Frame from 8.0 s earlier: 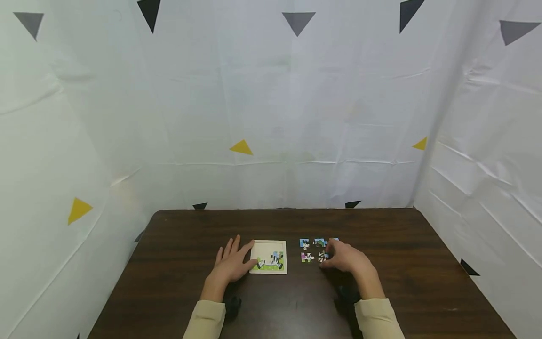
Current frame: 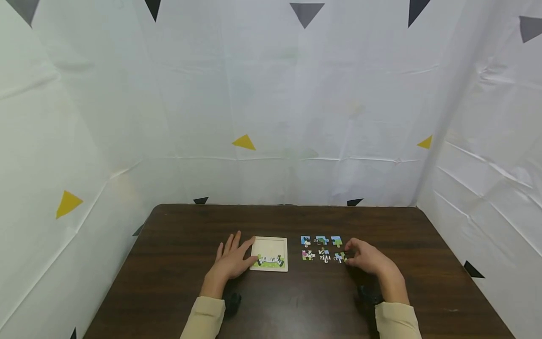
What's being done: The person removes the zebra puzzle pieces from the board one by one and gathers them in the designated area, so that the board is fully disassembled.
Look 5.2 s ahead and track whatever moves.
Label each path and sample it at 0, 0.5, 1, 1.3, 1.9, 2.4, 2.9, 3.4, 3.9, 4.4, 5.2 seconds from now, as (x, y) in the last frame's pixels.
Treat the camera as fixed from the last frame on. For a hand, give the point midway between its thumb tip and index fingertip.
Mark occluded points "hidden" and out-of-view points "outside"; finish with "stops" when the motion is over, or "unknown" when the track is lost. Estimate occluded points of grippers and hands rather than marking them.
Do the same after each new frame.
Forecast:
right hand: (344, 253) (342, 251) (343, 251) (343, 247) (293, 248) (264, 256) (263, 256) (262, 256) (259, 256) (262, 252) (260, 255)

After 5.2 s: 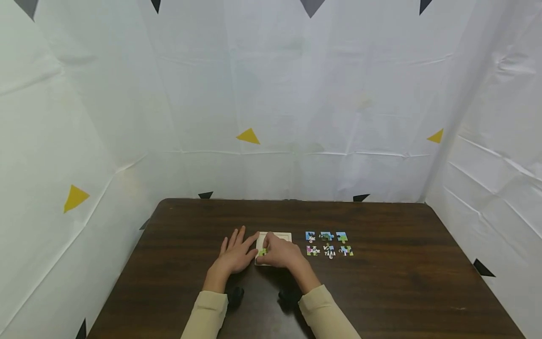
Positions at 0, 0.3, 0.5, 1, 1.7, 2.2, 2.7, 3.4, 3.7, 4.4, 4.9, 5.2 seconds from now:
green grass corner puzzle piece: (263, 252) (264, 252) (265, 252) (265, 249) (271, 250) (303, 268) (315, 264) (314, 266) (314, 266) (313, 267) hidden hidden
right hand: (264, 251) (265, 250) (265, 250) (263, 246) (270, 247) (300, 264) (314, 263) (318, 263) (317, 263) (314, 260) (285, 255) (275, 253)

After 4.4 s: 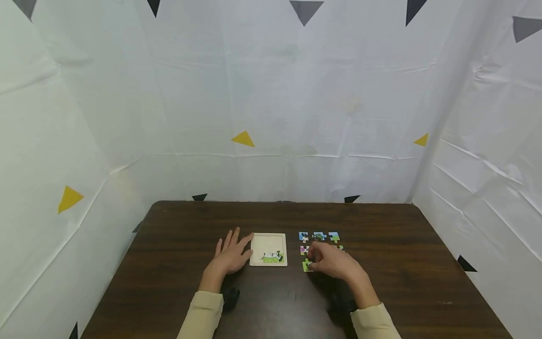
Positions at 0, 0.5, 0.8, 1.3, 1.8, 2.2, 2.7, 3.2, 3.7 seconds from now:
grass and zebra legs edge puzzle piece: (268, 258) (268, 258) (268, 257) (267, 257) (267, 254) (267, 253) (268, 253) (269, 250) (271, 247)
right hand: (308, 259) (280, 255) (270, 253) (267, 255) (266, 254) (266, 253) (265, 253) (265, 250) (265, 245)

